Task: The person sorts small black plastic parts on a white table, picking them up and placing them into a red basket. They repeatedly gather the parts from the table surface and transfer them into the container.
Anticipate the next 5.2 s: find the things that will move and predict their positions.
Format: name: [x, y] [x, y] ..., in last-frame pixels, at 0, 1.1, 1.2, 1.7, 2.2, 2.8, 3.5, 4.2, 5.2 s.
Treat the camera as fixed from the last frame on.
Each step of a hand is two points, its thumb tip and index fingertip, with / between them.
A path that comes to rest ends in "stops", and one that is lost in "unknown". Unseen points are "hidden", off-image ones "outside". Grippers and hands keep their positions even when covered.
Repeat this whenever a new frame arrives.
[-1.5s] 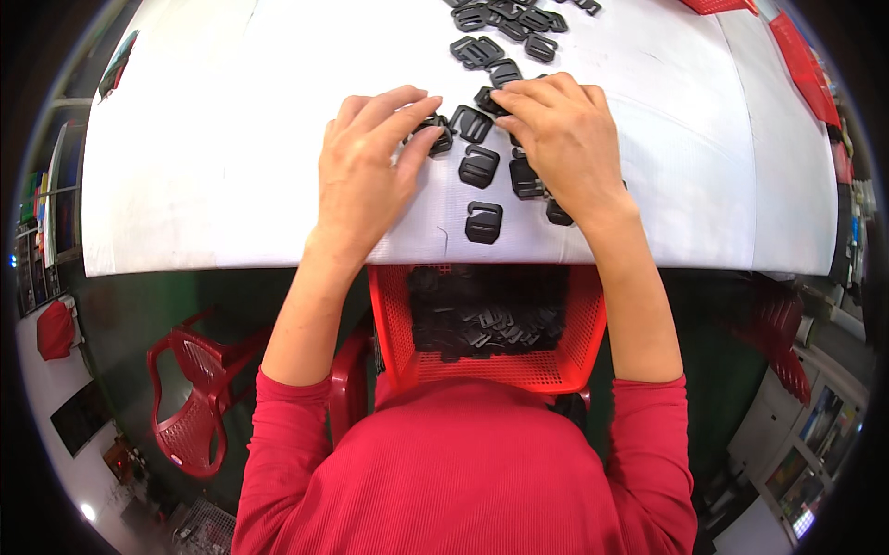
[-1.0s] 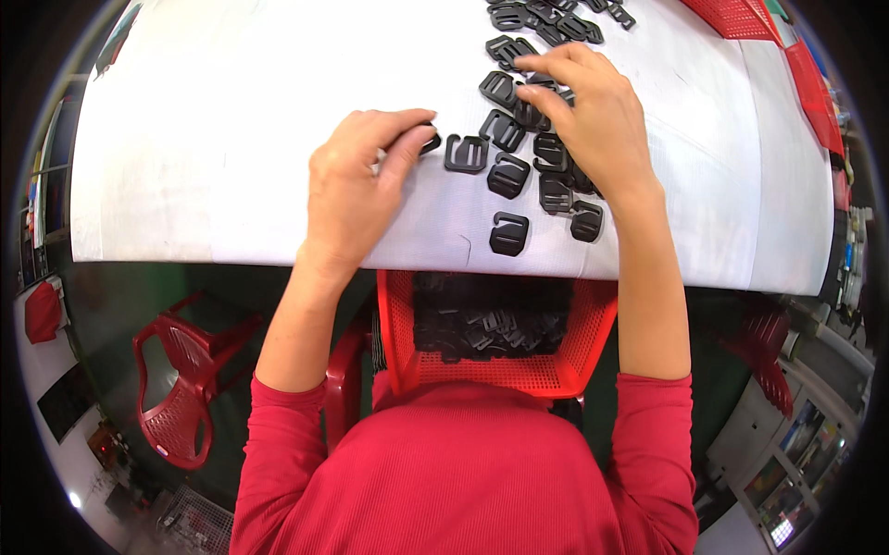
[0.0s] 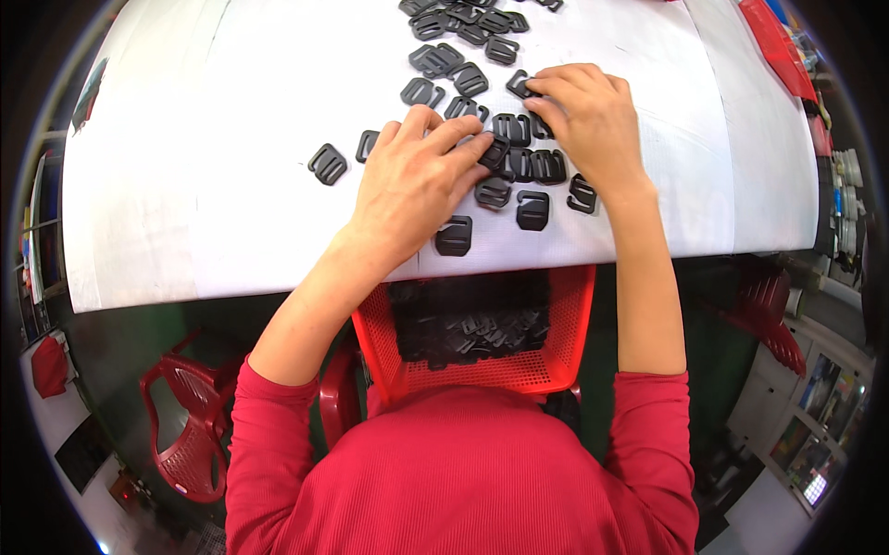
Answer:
black plastic buckle: [524, 85] [579, 93] [579, 93] [579, 93] [579, 93] [579, 93] hidden hidden hidden
black plastic buckle: hidden hidden hidden hidden hidden hidden hidden [424, 95] [426, 125]
left hand: [472, 166]/[485, 138] [494, 204]/[508, 179] [494, 201]/[507, 176] [366, 157]/[364, 117] [475, 195]/[472, 130] [430, 148]/[440, 111] [468, 68]/[460, 48] [423, 96]/[417, 76] [439, 124]/[439, 62]
right hand: [531, 98]/[535, 88] [573, 191]/[580, 168] [576, 198]/[585, 170] [606, 178]/[609, 161] [508, 172]/[509, 130] [556, 172]/[556, 135] [502, 69]/[501, 47] [512, 78]/[501, 56] [487, 55]/[484, 34]

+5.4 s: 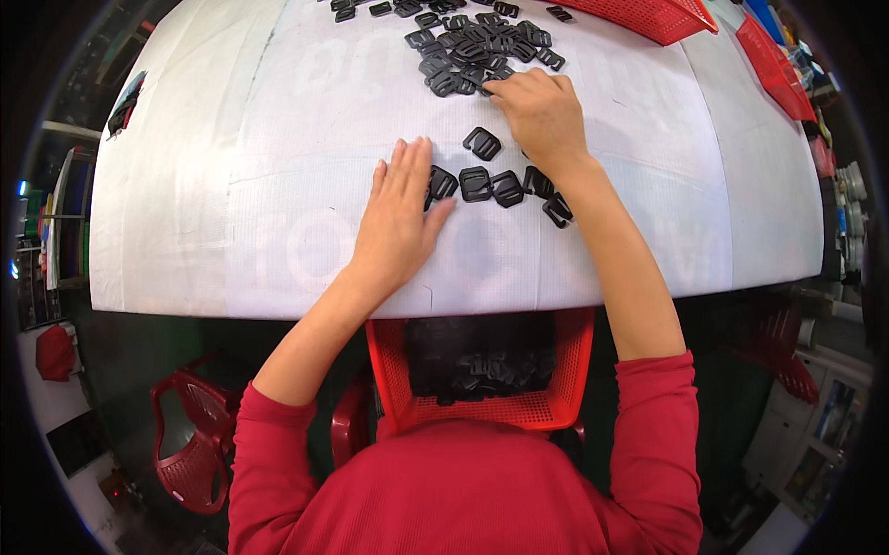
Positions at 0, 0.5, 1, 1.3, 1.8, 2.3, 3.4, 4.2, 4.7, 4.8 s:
black plastic buckle: [439, 183] [441, 222] [441, 222] [441, 222] [441, 222] [441, 222] [441, 222] hidden hidden hidden
black plastic buckle: hidden [502, 83] [516, 112] [497, 107] [470, 103] [496, 129] [496, 129] hidden hidden hidden
left hand: [451, 206]/[439, 146] [448, 220]/[466, 191] [474, 96]/[471, 75] [465, 132]/[460, 120] [436, 128]/[441, 117] [497, 323]/[485, 340] [445, 190]/[440, 161] [481, 331]/[486, 281] [331, 29]/[310, 17] [326, 8]/[304, 3]
right hand: [493, 105]/[489, 92] [512, 91]/[506, 77] [519, 109]/[513, 100] [523, 103]/[528, 95] [479, 112]/[479, 98] [503, 252]/[500, 221] [550, 182]/[565, 152] [507, 317]/[502, 272] [579, 38]/[586, 25] [565, 37]/[576, 22]

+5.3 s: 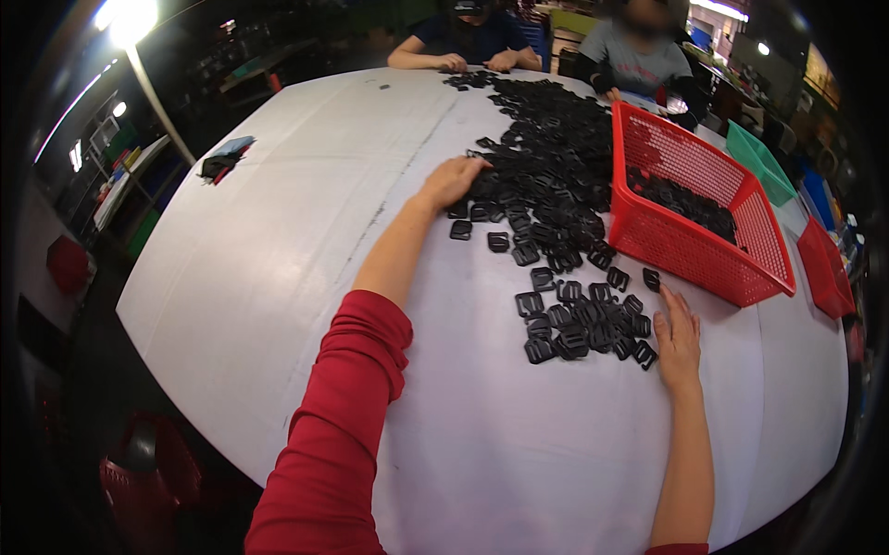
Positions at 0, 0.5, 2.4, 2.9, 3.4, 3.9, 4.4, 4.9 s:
black plastic buckle: hidden hidden hidden [627, 486] [627, 486] [618, 479] [653, 481] [653, 481]
left hand: [475, 163]/[482, 169] [556, 279]/[554, 270] [571, 413]/[584, 386] [528, 404]/[548, 368] [510, 485]/[528, 466] [552, 489]/[557, 471] [572, 483]/[583, 465] [485, 455]/[499, 442]
right hand: [651, 311]/[659, 287] [619, 307]/[625, 287] unknown

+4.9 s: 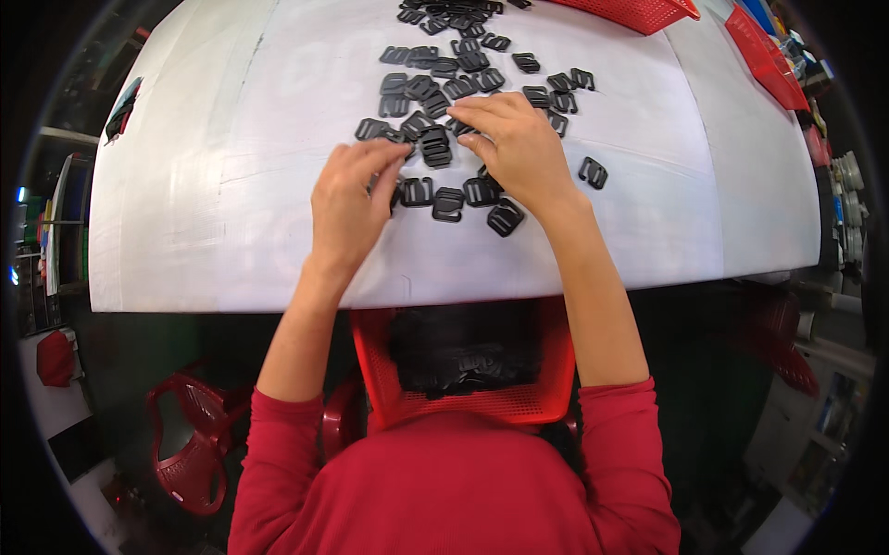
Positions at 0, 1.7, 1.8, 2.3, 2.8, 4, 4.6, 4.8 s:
left hand: [393, 162]/[402, 145] [359, 200]/[361, 177] [375, 190]/[374, 168] [377, 141]/[379, 119] [355, 144]/[350, 117] [454, 191]/[465, 135] [483, 190]/[493, 142] [482, 282]/[487, 230]
right hand: [471, 135]/[464, 119] [408, 158]/[403, 141] [411, 150]/[409, 144] [420, 121]/[420, 109] [422, 198]/[419, 175] [499, 192]/[518, 149] [492, 194]/[508, 145] [488, 279]/[496, 222]

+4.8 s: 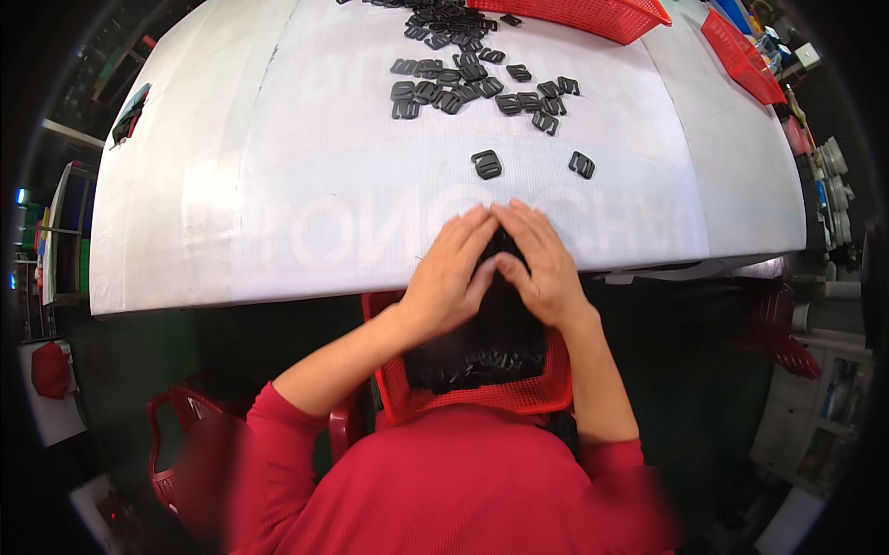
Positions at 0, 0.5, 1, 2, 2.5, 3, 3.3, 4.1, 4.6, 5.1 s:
black plastic buckle: hidden hidden hidden [442, 215] [448, 219] [448, 219] [448, 219] [448, 219] [448, 219] [460, 217]
black plastic buckle: hidden hidden hidden [431, 179] [431, 179] [437, 177] [423, 168] [414, 167] [414, 167] hidden
left hand: [488, 267]/[492, 217] [501, 209]/[511, 172] [449, 211]/[461, 183] [413, 238]/[415, 216] [432, 219]/[429, 193] [429, 195]/[429, 171] [425, 175]/[420, 151] [420, 194]/[415, 160] [384, 225]/[361, 175] [485, 269]/[469, 165]
right hand: [494, 260]/[499, 209] [560, 136]/[585, 109] [479, 114]/[470, 101] [453, 236]/[452, 205] [472, 198]/[470, 177] [517, 169]/[519, 158] [467, 190]/[468, 176] [518, 229]/[525, 204] [519, 201]/[535, 167] [484, 208]/[482, 167]

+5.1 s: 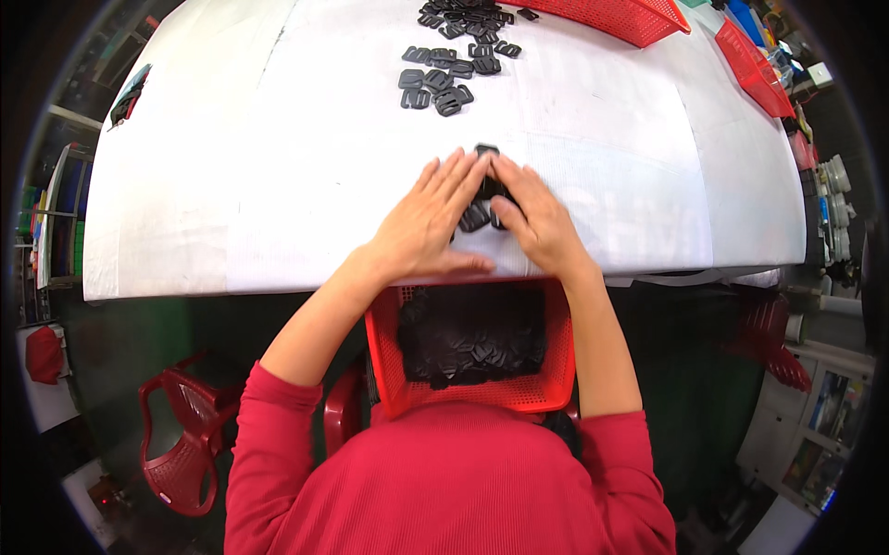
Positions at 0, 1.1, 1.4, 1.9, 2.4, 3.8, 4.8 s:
left hand: [491, 268]/[481, 161] [462, 106]/[442, 66] [508, 258]/[524, 217] [483, 306]/[507, 287] [412, 201]/[424, 174] [448, 183]/[448, 154] [416, 126]/[417, 107]
right hand: [494, 206]/[494, 164] [463, 82]/[455, 68] [460, 121]/[451, 99] [406, 143]/[401, 107] [517, 219]/[508, 201] [537, 114]/[533, 105] [522, 177]/[517, 157]

